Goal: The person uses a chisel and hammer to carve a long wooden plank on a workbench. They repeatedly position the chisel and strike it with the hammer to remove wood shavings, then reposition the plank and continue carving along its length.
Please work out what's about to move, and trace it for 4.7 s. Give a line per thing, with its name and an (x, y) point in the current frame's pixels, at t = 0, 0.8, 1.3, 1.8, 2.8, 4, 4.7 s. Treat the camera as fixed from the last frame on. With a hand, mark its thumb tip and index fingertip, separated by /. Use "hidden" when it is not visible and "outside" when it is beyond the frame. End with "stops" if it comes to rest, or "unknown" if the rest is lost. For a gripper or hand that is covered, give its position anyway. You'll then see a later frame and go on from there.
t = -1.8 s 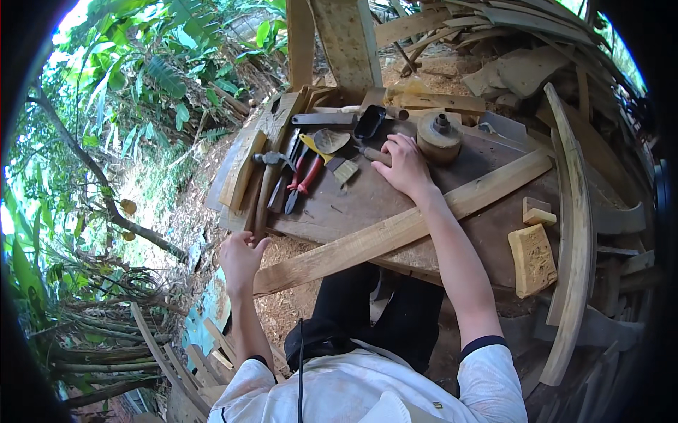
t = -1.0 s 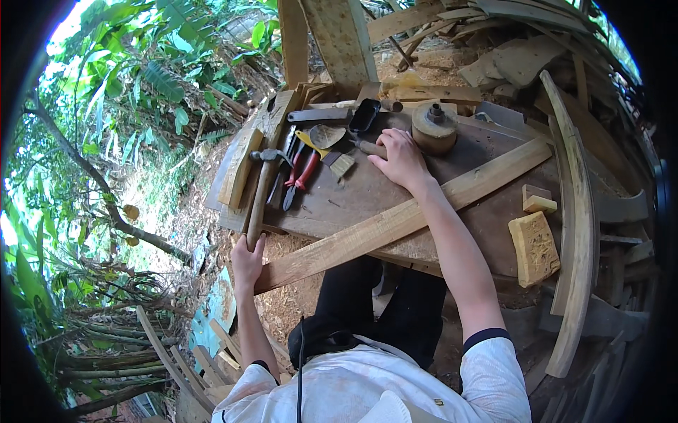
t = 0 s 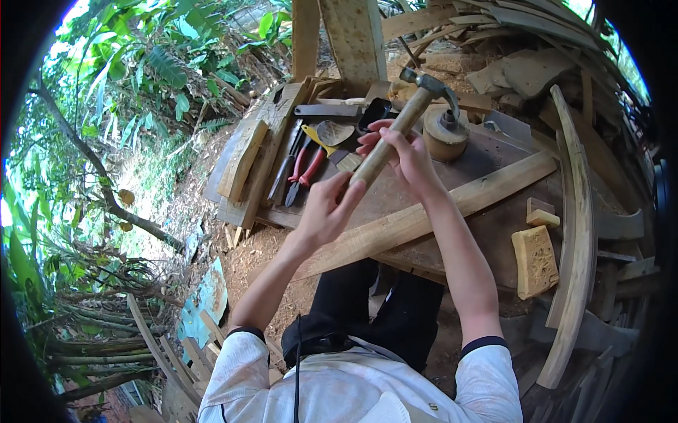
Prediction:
claw hammer with wooden handle: (400, 127) (429, 118) (467, 121) (489, 122) (490, 126) (488, 128) (501, 132)
chisel with wooden handle: hidden hidden (382, 195) (394, 214) (395, 192) (430, 235) (439, 237)
long flat wooden plank: (411, 222) (411, 222) (411, 222) (411, 222) (411, 198) (412, 192) (412, 192)
left hand: (362, 184)/(355, 184) (382, 157)/(390, 147) (381, 208)/(392, 192) (393, 251)/(405, 235) (392, 227)/(414, 197) (437, 265)/(443, 246) (454, 278)/(442, 256)
right hand: (386, 127)/(373, 124) (420, 112)/(412, 109) (469, 104)/(460, 98) (496, 104)/(488, 95) (494, 105)/(485, 97) (493, 106)/(482, 98) (509, 105)/(491, 97)

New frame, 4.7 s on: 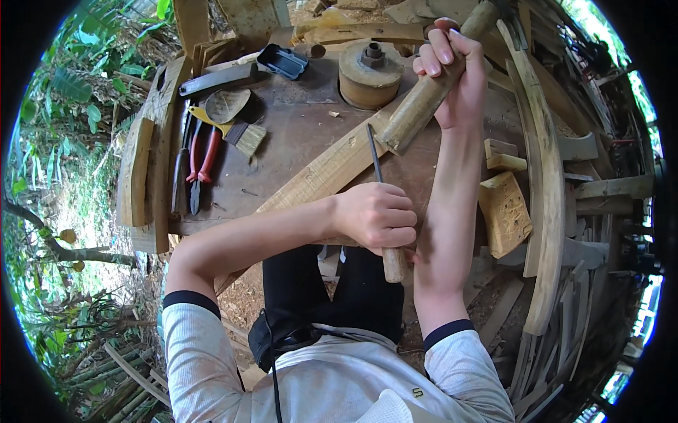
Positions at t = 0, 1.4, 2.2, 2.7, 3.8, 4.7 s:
claw hammer with wooden handle: (447, 66) (443, 83) (496, 321) (453, 312) (433, 357) (419, 333)
chisel with wooden handle: (386, 209) (386, 222) (387, 218) (414, 195) (413, 219) (413, 216)
left hand: (415, 255)/(394, 233) (413, 263)/(395, 249) (411, 256)/(391, 240) (435, 235)/(421, 218) (433, 245)/(420, 235) (424, 256)/(422, 238)
right hand: (463, 31)/(437, 21) (454, 21)/(428, 7) (494, 335)/(480, 302) (447, 323)/(437, 303) (409, 345)/(418, 334) (393, 339)/(402, 327)

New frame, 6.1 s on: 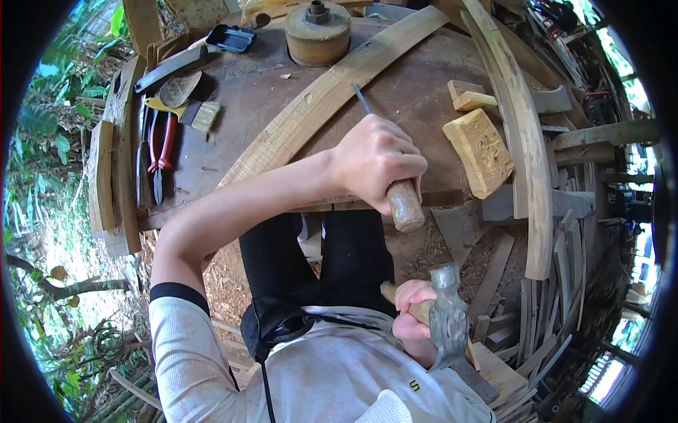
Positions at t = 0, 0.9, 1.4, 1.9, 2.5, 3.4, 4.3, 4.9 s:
claw hammer with wooden handle: (432, 312) (426, 290) (425, 288) (422, 284) (428, 287) (461, 299) (437, 272) (432, 299)
chisel with wooden handle: (386, 159) (380, 144) (365, 154) (375, 158) (378, 150) (389, 142) (381, 149) (383, 154)
left hand: (400, 197)/(395, 177) (398, 179)/(393, 164) (413, 195)/(378, 177) (411, 188)/(386, 182) (413, 177)/(401, 174) (420, 179)/(413, 170) (414, 198)/(410, 179) (403, 208)/(402, 184)
right hand: (408, 299)/(401, 296) (415, 296)/(395, 270) (407, 289)/(398, 269) (405, 288)/(397, 263) (413, 290)/(401, 271) (442, 308)/(432, 294) (422, 285)/(412, 270) (407, 277)/(404, 281)

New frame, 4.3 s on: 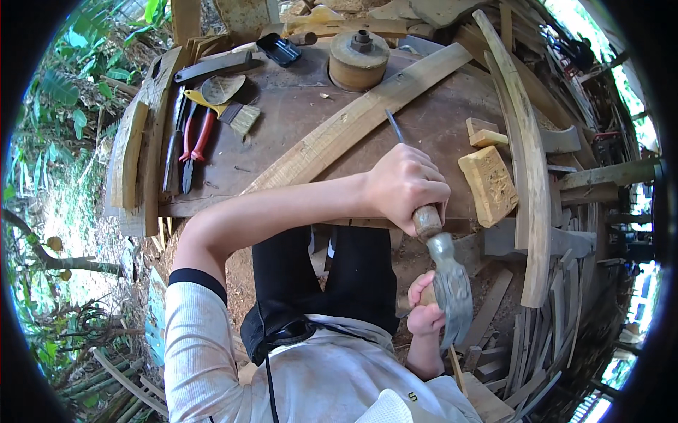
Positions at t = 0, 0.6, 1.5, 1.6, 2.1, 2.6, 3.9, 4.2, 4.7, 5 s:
claw hammer with wooden handle: (444, 294) (436, 320) (430, 305) (432, 307) (438, 333) (420, 293) (444, 282) (453, 300) (442, 298) (443, 301)
chisel with wooden handle: (411, 177) (411, 181) (406, 163) (407, 173) (409, 180) (406, 164) (413, 160) (415, 159) (416, 155) (416, 152)
left hand: (433, 224)/(432, 206) (422, 232)/(424, 210) (421, 217)/(417, 195) (426, 224)/(418, 203) (425, 233)/(419, 211) (421, 218)/(416, 196) (435, 207)/(430, 191) (436, 200)/(431, 187) (436, 199)/(430, 183) (438, 191)/(429, 177)
right hand: (430, 303)/(421, 291) (415, 296)/(411, 301) (413, 304)/(411, 295) (416, 309)/(414, 295) (417, 336)/(417, 316) (402, 294)/(402, 289) (426, 303)/(423, 294) (432, 299)/(422, 288) (423, 282)/(415, 280) (429, 281)/(414, 280)

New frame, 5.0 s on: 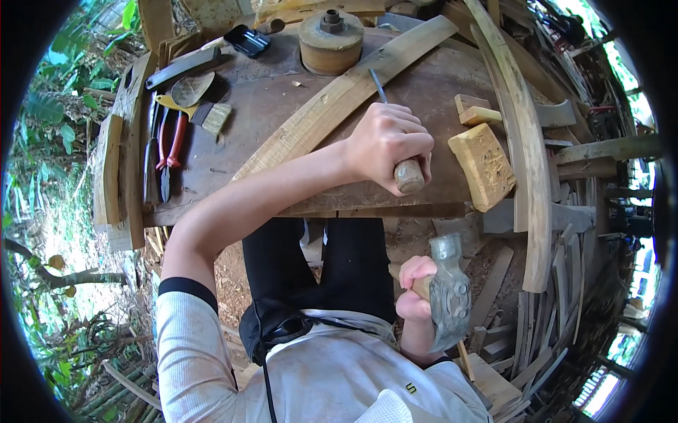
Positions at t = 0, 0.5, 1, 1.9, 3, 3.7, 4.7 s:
claw hammer with wooden handle: (436, 290) (448, 280) (451, 303) (415, 262) (454, 304) (450, 282) (441, 266)
chisel with wooden handle: (393, 133) (393, 146) (400, 147) (387, 138) (396, 145) (400, 146) (398, 136)
left hand: (421, 173)/(410, 159) (420, 187)/(411, 175) (424, 186)/(414, 172) (409, 188)/(407, 168) (422, 189)/(412, 175) (424, 186)/(417, 170) (426, 181)/(416, 164)
right hand: (419, 270)/(404, 269) (452, 295)/(424, 267) (424, 283)/(420, 277) (411, 274)/(402, 259) (448, 342)/(431, 289) (448, 302)/(423, 264) (437, 296)/(419, 259)

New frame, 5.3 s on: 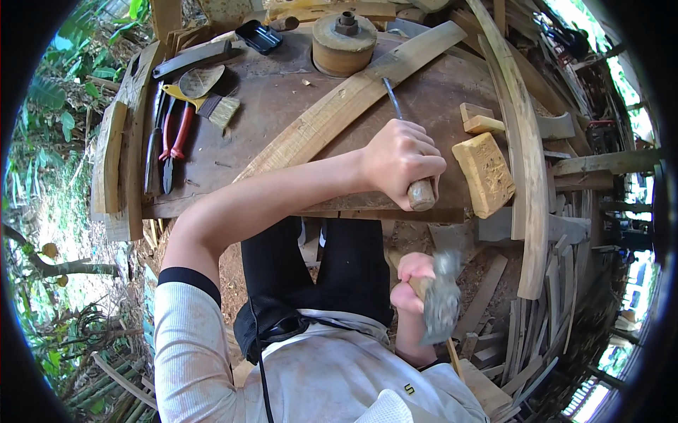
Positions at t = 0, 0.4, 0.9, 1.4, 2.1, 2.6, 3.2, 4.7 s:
claw hammer with wooden handle: (429, 292) (419, 267) (427, 268) (462, 334) (444, 290) (433, 285) (428, 267) (461, 277)
chisel with wooden handle: (408, 146) (399, 127) (405, 149) (407, 140) (411, 137) (413, 140) (404, 124) (420, 129)
left hand: (420, 194)/(418, 174) (420, 176)/(414, 158) (418, 199)/(419, 180) (426, 184)/(419, 165) (431, 185)/(422, 163) (426, 190)/(422, 167) (426, 175)/(419, 156) (434, 174)/(428, 158)
right hand: (411, 262)/(400, 264) (408, 267)/(399, 262) (428, 282)/(408, 256) (443, 351)/(439, 301) (421, 268)/(414, 268) (411, 264)/(405, 262) (416, 270)/(408, 260) (452, 269)/(432, 254)

